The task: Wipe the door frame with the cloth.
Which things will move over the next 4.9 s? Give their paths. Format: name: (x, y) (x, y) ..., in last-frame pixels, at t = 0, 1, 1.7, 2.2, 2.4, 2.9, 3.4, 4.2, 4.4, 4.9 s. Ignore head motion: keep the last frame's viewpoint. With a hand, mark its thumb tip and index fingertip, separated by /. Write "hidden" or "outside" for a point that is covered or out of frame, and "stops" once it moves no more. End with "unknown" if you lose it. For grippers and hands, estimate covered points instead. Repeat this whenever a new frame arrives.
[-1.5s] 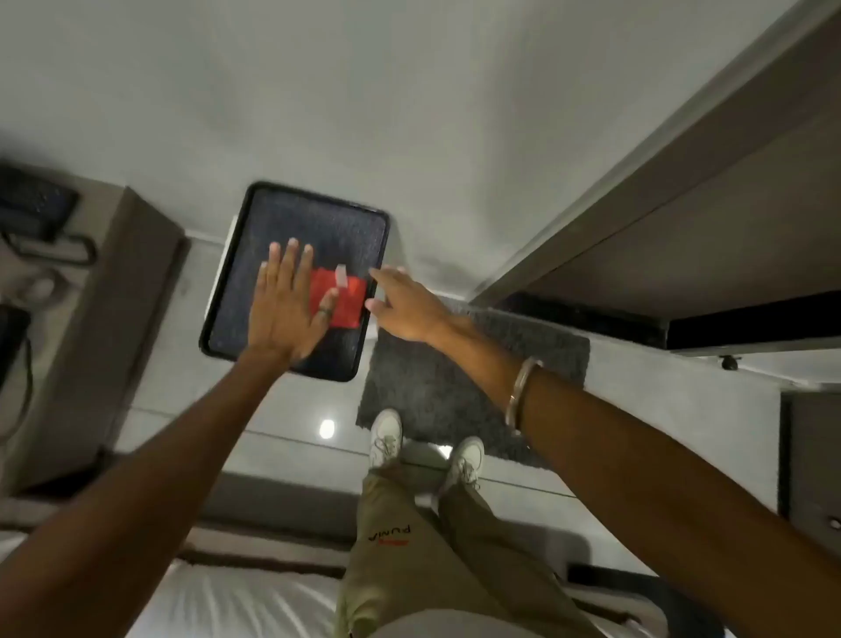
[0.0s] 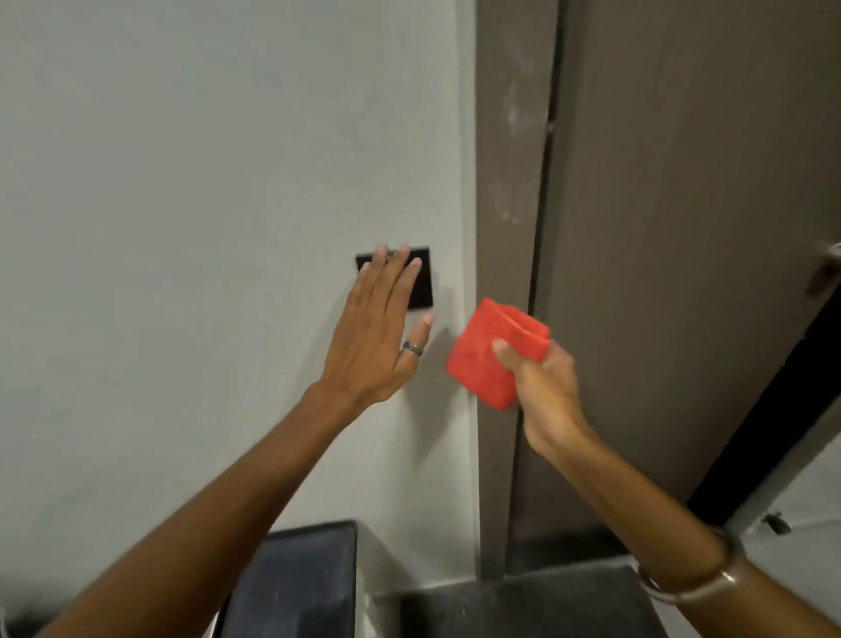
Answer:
red cloth: (498, 353) (516, 178) (514, 200) (513, 151) (510, 180) (510, 180) (513, 61) outside outside outside
left hand: (428, 305)/(411, 249) (416, 49)/outside (412, 48)/outside (415, 51)/outside (417, 51)/outside (416, 52)/outside (416, 51)/outside (418, 53)/outside (419, 45)/outside outside
right hand: (502, 334)/(518, 304) (473, 211)/(498, 153) (469, 225)/(494, 163) (470, 184)/(495, 116) (474, 196)/(488, 139) (468, 208)/(488, 145) (475, 93)/(477, 15) outside outside outside

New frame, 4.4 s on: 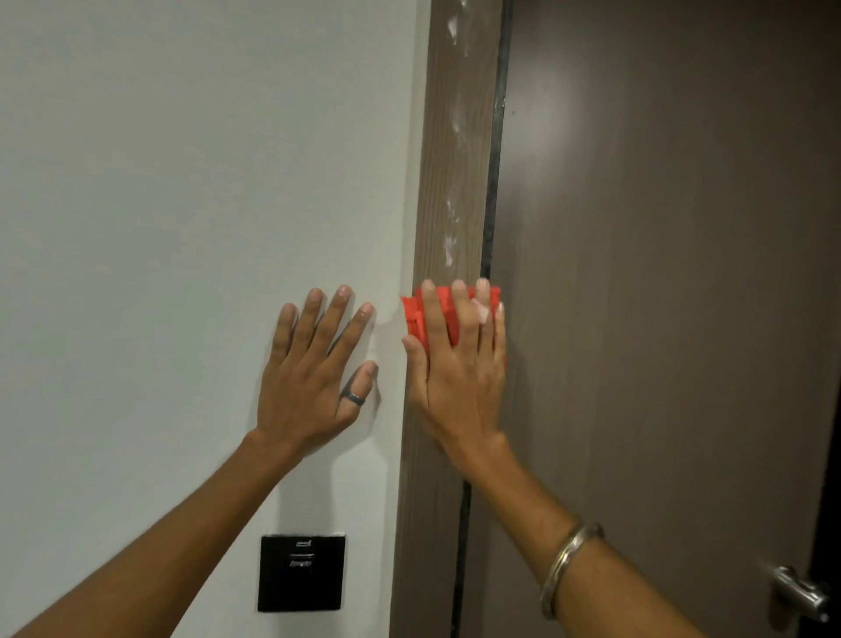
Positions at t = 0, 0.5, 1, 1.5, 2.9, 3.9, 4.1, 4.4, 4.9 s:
red cloth: (452, 320) (463, 250) (467, 133) (469, 74) outside (457, 226) (452, 306) (446, 398) outside
left hand: (369, 359)/(356, 298) (378, 221)/(357, 157) (376, 222)/(356, 157) (388, 131)/(372, 61) (401, 37)/outside (377, 273)/(359, 214) (371, 323)/(355, 264) (367, 412)/(352, 351) outside
right hand: (410, 341)/(439, 294) (421, 254)/(456, 207) (425, 137)/(455, 83) (426, 79)/(447, 19) outside (410, 234)/(443, 183) (407, 310)/(438, 261) (406, 418)/(432, 366) outside

